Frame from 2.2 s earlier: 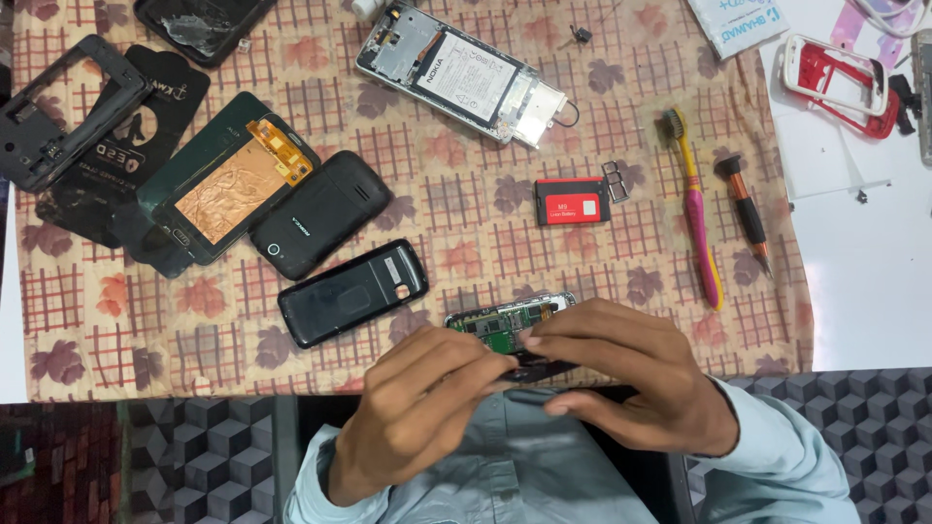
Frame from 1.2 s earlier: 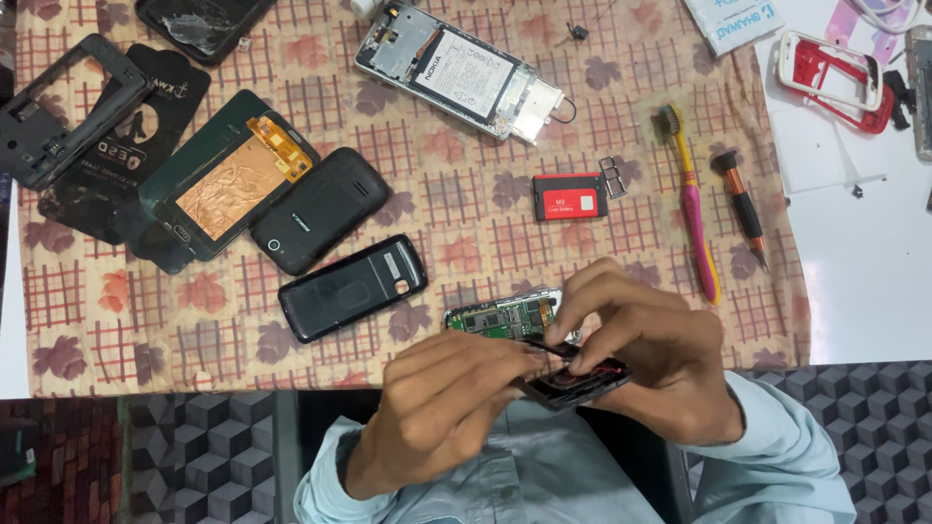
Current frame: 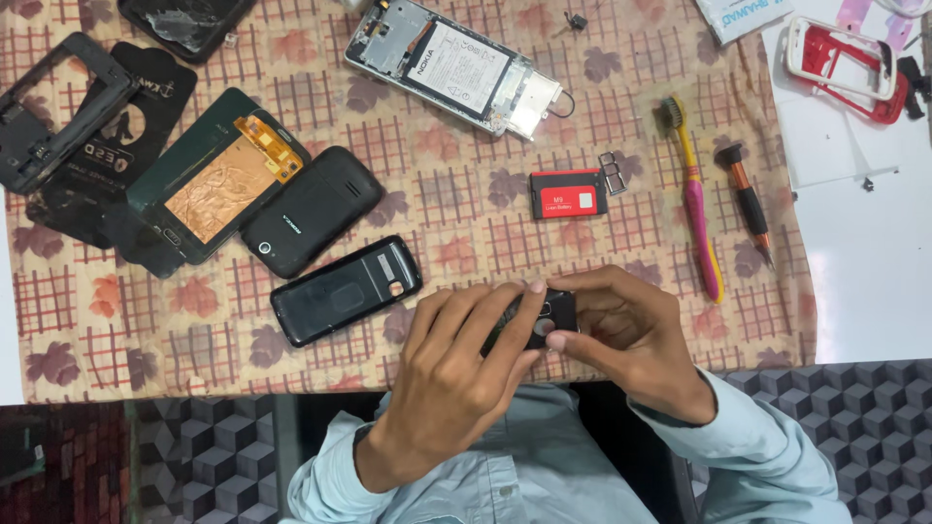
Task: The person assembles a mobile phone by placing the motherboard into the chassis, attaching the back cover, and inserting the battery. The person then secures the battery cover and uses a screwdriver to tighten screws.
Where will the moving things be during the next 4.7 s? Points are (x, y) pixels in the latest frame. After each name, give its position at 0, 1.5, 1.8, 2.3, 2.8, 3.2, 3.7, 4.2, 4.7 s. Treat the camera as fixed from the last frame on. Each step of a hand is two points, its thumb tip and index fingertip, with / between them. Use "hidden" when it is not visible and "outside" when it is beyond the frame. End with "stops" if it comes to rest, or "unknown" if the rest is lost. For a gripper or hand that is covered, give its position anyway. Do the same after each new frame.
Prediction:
left hand: (535, 358)/(535, 286) (508, 368)/(498, 301) (492, 372)/(475, 305) (469, 375)/(456, 317) (467, 373)/(454, 312) (470, 374)/(466, 318) (484, 359)/(475, 303) (479, 343)/(484, 307) (493, 353)/(483, 327)
right hand: (557, 339)/(552, 281) (555, 360)/(544, 287) (559, 357)/(548, 290) (559, 358)/(542, 295) (551, 358)/(541, 293) (550, 357)/(541, 293) (545, 346)/(542, 288) (551, 319)/(538, 298) (524, 342)/(533, 312)

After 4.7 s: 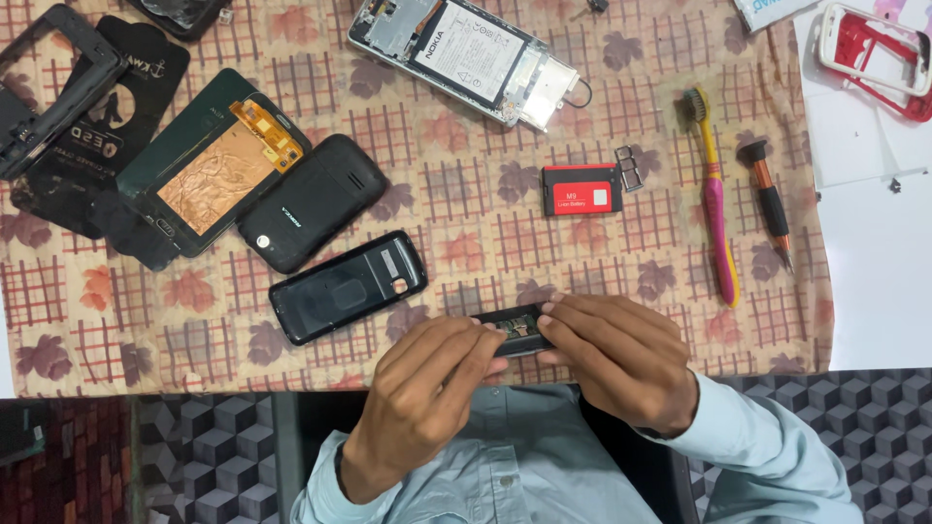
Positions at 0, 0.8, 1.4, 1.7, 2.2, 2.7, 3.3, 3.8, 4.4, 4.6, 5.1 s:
phone body with green motherboard: (513, 332) (520, 341) (492, 359) (512, 400) (502, 406) (510, 394) (509, 366) (512, 381) (510, 400) (510, 396) (513, 413)
black phone rear housing frame: (514, 330) (523, 340) (492, 359) (512, 400) (502, 406) (510, 397) (509, 366) (512, 381) (510, 400) (510, 396) (513, 413)
left hand: (504, 358)/(495, 331) (490, 364)/(483, 341) (538, 416)/(555, 399) (549, 461)/(547, 451) (501, 435)/(497, 444) (481, 436)/(485, 438) (502, 414)/(498, 389) (509, 416)/(500, 401) (494, 442)/(488, 418) (503, 439)/(520, 416) (510, 449)/(517, 428)
right hand: (537, 347)/(548, 317) (584, 347)/(581, 319) (560, 401)/(563, 380) (538, 456)/(540, 413) (536, 469)/(532, 416) (520, 407)/(535, 368) (511, 412)/(528, 379) (539, 426)/(553, 386) (560, 476)/(564, 423) (544, 472)/(557, 432) (561, 484)/(556, 432)

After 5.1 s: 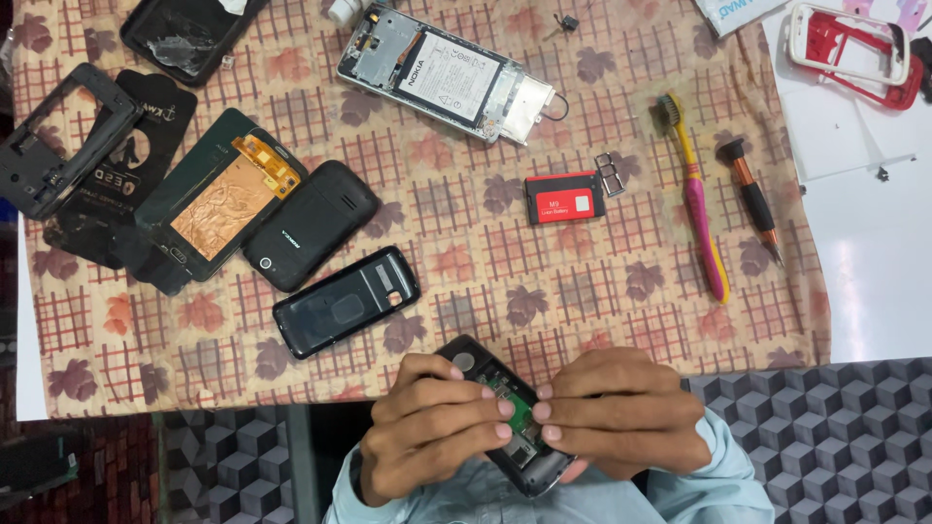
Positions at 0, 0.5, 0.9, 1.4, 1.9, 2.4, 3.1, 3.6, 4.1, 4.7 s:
phone body with green motherboard: (505, 412) (503, 362) (503, 375) (543, 391) (590, 415) (568, 387) (517, 386) (508, 384) (500, 366) (525, 347)
black phone rear housing frame: (505, 412) (503, 362) (503, 375) (543, 391) (590, 415) (565, 393) (518, 389) (509, 388) (503, 368) (525, 344)
left hand: (504, 449)/(510, 427) (506, 445)/(510, 428) (495, 433)/(506, 422) (489, 387)/(508, 365) (489, 394)/(501, 385) (500, 408)/(507, 415) (500, 430)/(526, 448) (491, 412)/(503, 400) (495, 400)/(505, 377) (477, 365)/(472, 337)
right hand: (554, 480)/(547, 429) (535, 430)/(545, 414) (548, 418)/(547, 408) (594, 397)/(603, 380) (648, 404)/(642, 364) (554, 431)/(562, 405) (566, 436)/(576, 435) (565, 435)/(565, 408) (524, 417)/(545, 404) (566, 365)/(588, 331)

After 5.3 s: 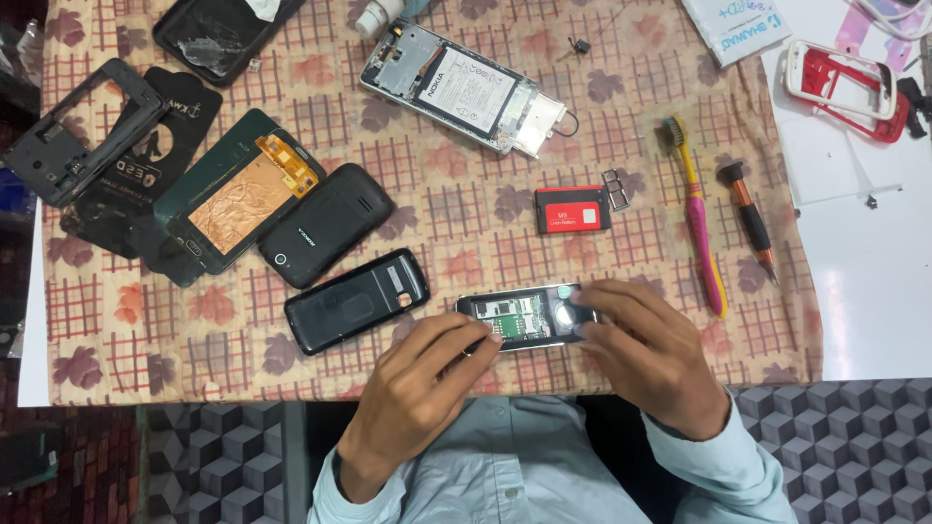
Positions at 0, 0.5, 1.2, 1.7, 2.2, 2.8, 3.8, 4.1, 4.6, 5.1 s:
phone body with green motherboard: (524, 317) (529, 322) (551, 320) (543, 326) stops
black phone rear housing frame: (527, 317) (532, 322) (551, 320) (543, 326) (539, 318) (541, 318) (543, 320) (533, 325) stops
red and black phone battery: (572, 210) (572, 210) (572, 210) (572, 210) (582, 220) (642, 230) (554, 282) (523, 298) stops
left hand: (481, 370)/(493, 338) (499, 372)/(500, 314) (517, 365)/(514, 353) (507, 371)/(503, 312) (510, 367)/(496, 308) (510, 369)/(501, 313) (515, 373)/(507, 312) (514, 374)/(504, 311) (513, 372)/(505, 310) (508, 369)/(507, 308)
right hand: (582, 352)/(591, 330) (576, 354)/(586, 332) (563, 390)/(556, 294) (579, 321)/(572, 254) (592, 266)/(586, 187) (699, 248)/(651, 183) (604, 322)/(574, 274) (590, 345)/(530, 312) stops

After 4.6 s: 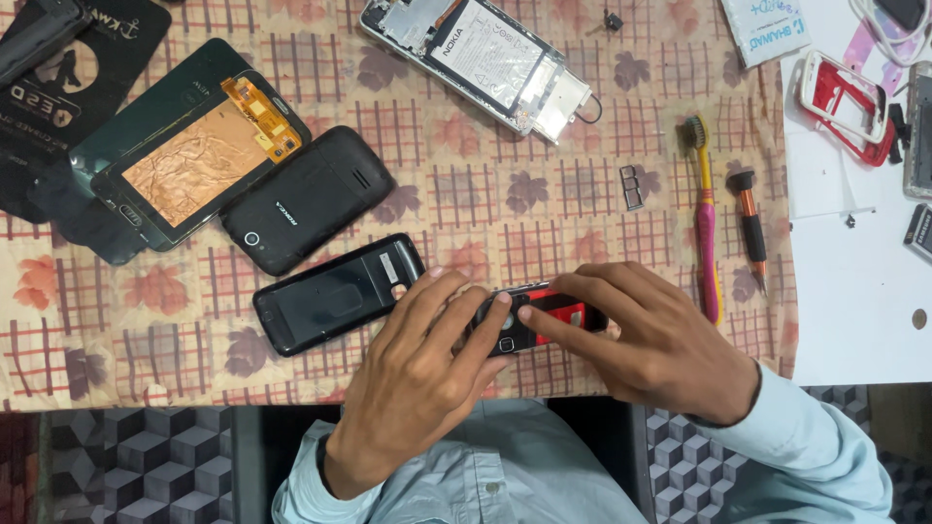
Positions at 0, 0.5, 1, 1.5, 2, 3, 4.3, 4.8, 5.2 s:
black phone rear housing frame: (526, 319) (526, 318) (518, 322) (512, 321) (513, 322) (546, 311) stops
red and black phone battery: (561, 317) (559, 316) (557, 321) (552, 314) (563, 317) (710, 274) (609, 293) (613, 298) (619, 289)
left hand: (501, 368)/(500, 300) (493, 362)/(503, 298) (478, 351)/(502, 296) (491, 354)/(501, 296) (484, 353)/(506, 298) (506, 353)/(510, 295) (492, 345)/(508, 295) (497, 346)/(508, 293) (487, 343)/(509, 294)
right hand: (582, 340)/(526, 309) (582, 346)/(529, 307) (545, 337)/(527, 305) (533, 345)/(531, 330) (530, 338)/(541, 333) (769, 251)/(727, 235) (593, 267)/(601, 254) (609, 253)/(608, 243) (624, 252)/(622, 234)

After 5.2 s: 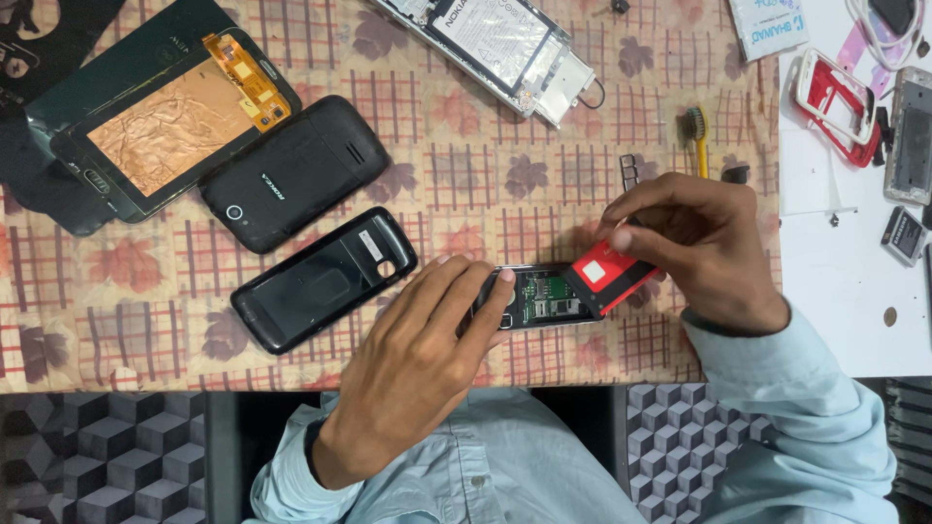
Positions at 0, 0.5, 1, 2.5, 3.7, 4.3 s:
phone body with green motherboard: (536, 297) (529, 295) (532, 284) (537, 254) (540, 250) (544, 250)
black phone rear housing frame: (536, 297) (529, 295) (532, 284) (537, 254) (540, 250) (544, 250)
red and black phone battery: (612, 271) (606, 265) (562, 266) (542, 268) stops
left hand: (477, 327)/(502, 275) (459, 327)/(503, 270) (462, 296)/(485, 242) (539, 329)/(502, 290) (538, 325)/(530, 238) (525, 328)/(542, 229)
right hand: (616, 233)/(614, 215) (626, 250)/(604, 197) (576, 263)/(540, 225) (556, 253)/(532, 230) (518, 349)/(544, 244) (535, 334)/(565, 249)

